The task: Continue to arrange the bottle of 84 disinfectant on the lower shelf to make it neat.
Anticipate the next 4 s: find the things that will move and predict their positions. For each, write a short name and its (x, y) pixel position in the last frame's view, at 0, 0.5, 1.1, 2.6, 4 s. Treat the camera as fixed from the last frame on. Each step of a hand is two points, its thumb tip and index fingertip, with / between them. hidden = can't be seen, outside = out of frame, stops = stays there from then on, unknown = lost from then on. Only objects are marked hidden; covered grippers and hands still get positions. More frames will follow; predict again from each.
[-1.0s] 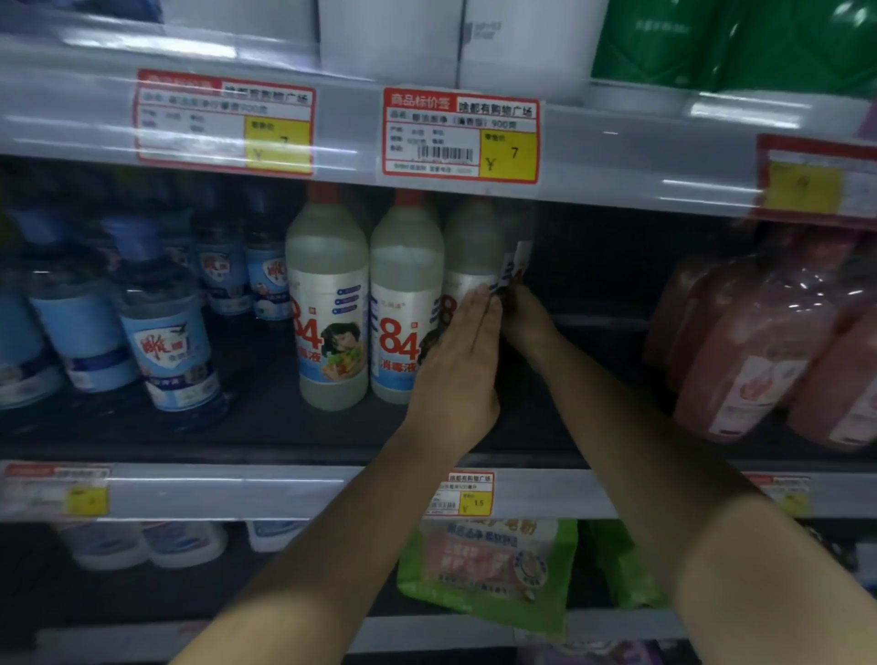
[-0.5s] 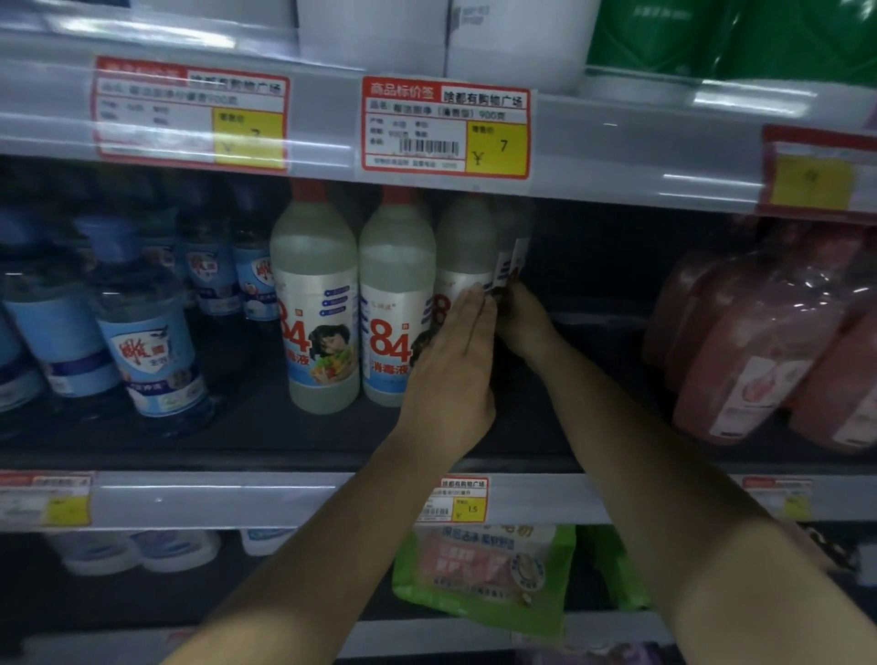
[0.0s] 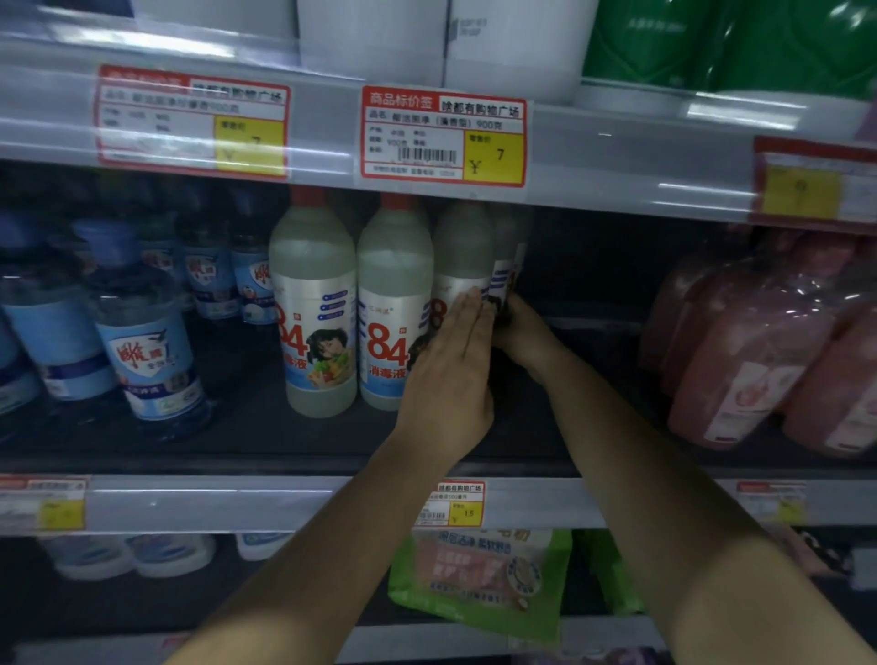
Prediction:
left hand: (466, 382)/(479, 303) (468, 379)/(481, 303) (475, 377)/(480, 306) (474, 381)/(495, 321) (539, 408)/(546, 338)
right hand: (467, 331)/(470, 297) (465, 326)/(478, 294) (465, 334)/(482, 291) (499, 325)/(535, 303) (540, 414)/(541, 369)

